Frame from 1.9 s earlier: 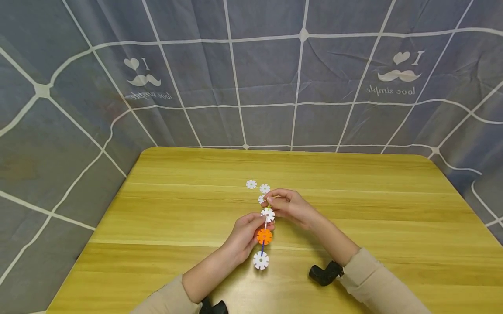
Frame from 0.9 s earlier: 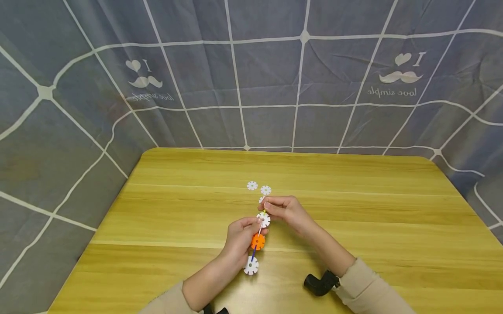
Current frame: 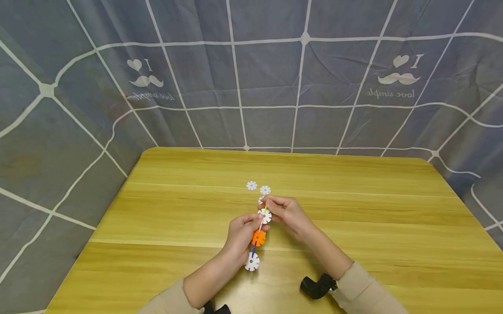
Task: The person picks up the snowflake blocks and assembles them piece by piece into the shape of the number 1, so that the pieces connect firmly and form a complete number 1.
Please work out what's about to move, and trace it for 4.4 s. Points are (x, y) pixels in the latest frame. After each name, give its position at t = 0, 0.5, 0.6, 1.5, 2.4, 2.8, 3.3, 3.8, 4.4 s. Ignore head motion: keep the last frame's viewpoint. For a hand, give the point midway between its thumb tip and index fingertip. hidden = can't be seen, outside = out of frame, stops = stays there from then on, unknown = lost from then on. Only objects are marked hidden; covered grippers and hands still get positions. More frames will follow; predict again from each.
left hand: (263, 218) (263, 214) (263, 214) (265, 212) (264, 210) stops
right hand: (261, 202) (262, 201) (261, 201) (260, 208) (266, 189) (261, 191) (268, 188) (269, 187) (263, 195)

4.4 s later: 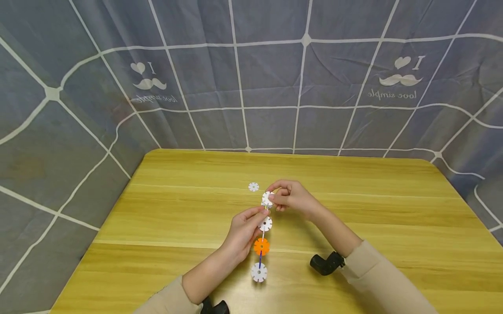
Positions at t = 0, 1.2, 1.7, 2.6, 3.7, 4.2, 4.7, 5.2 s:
yellow snowflake block: (266, 211) (264, 211) (265, 213) (267, 214) (266, 213) (263, 218) (262, 218) (258, 218)
white snowflake block: (267, 198) (265, 201) (265, 201) (267, 203) (265, 205) (264, 208) (262, 209) (259, 209)
right hand: (265, 195) (263, 201) (263, 200) (264, 202) (265, 203) (262, 206) (264, 204) (268, 199)

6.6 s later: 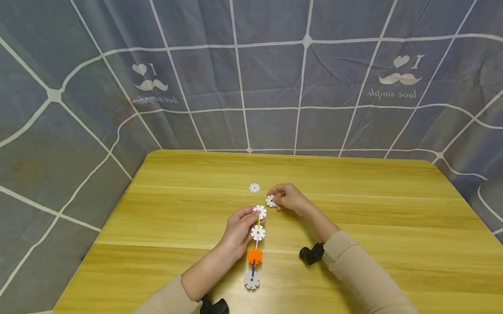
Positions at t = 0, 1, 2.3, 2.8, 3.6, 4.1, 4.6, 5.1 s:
chain of white, orange and blue snowflake blocks: (255, 256) (258, 257) (259, 258) (261, 259) (264, 257) (270, 257) (269, 255) (264, 255)
yellow snowflake block: (259, 221) (262, 222) (263, 224) (264, 223) (269, 221) (270, 220) (268, 219) (264, 220)
white snowflake block: (260, 211) (264, 211) (264, 213) (266, 214) (272, 211) (273, 210) (270, 211) (267, 211)
left hand: (257, 211) (260, 211) (261, 213) (263, 214) (268, 205) (270, 202) (267, 202) (263, 203)
right hand: (268, 198) (263, 198) (260, 200) (262, 201) (267, 199) (266, 199) (266, 192) (261, 188)

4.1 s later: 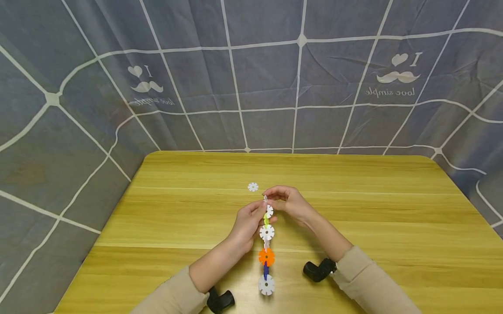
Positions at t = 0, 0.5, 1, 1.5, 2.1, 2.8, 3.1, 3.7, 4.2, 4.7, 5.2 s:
chain of white, orange and blue snowflake blocks: (266, 257) (265, 256) (261, 256) (251, 253) (252, 253) (254, 253) (254, 254) (252, 259) (250, 261) (251, 260) (256, 259)
yellow snowflake block: (266, 221) (264, 220) (260, 221) (251, 220) (252, 219) (255, 218) (256, 219) (261, 223) stops
white snowflake block: (269, 211) (267, 211) (263, 211) (253, 211) (254, 211) (258, 210) (259, 211) (266, 214) stops
white snowflake block: (266, 201) (264, 200) (260, 201) (250, 200) (251, 199) (255, 200) (257, 200) (265, 205) stops
white snowflake block: (252, 187) (252, 187) (252, 187) (252, 188) (255, 190) (261, 188) (260, 190) (265, 195) stops
left hand: (266, 203) (263, 203) (259, 204) (250, 202) (250, 202) (255, 202) (256, 202) (263, 205) (264, 207) (264, 206) (262, 200)
right hand: (263, 200) (263, 193) (258, 188) (251, 186) (253, 189) (258, 185) (258, 187) (259, 191) (261, 194) (261, 193) (262, 189)

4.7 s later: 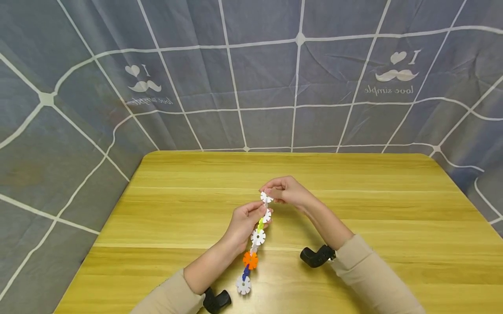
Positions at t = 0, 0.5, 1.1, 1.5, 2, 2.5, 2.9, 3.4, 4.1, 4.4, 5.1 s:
chain of white, orange and blue snowflake blocks: (251, 260) (256, 259) (255, 242) (252, 235) (254, 230) (260, 224) (263, 217) (265, 210) (264, 211) (263, 211) (259, 210)
yellow snowflake block: (261, 224) (263, 223) (253, 209) (245, 203) (245, 201) (254, 194) (260, 189) (262, 184) (263, 189) (263, 189) (257, 189)
white snowflake block: (267, 215) (267, 213) (253, 200) (245, 196) (244, 192) (253, 186) (261, 181) (262, 177) (263, 183) (262, 183) (258, 182)
white snowflake block: (266, 206) (265, 204) (251, 190) (240, 187) (238, 184) (249, 178) (258, 173) (260, 170) (261, 176) (261, 177) (256, 175)
white snowflake block: (266, 197) (265, 194) (248, 182) (236, 178) (234, 176) (246, 169) (257, 164) (259, 163) (260, 170) stops
left hand: (263, 205) (262, 200) (246, 189) (235, 185) (233, 182) (244, 177) (252, 171) (255, 168) (255, 175) (256, 173) (202, 178)
right hand: (261, 192) (262, 189) (255, 211) (251, 222) (252, 228) (259, 222) (263, 216) (264, 208) (264, 210) (263, 210) (332, 184)

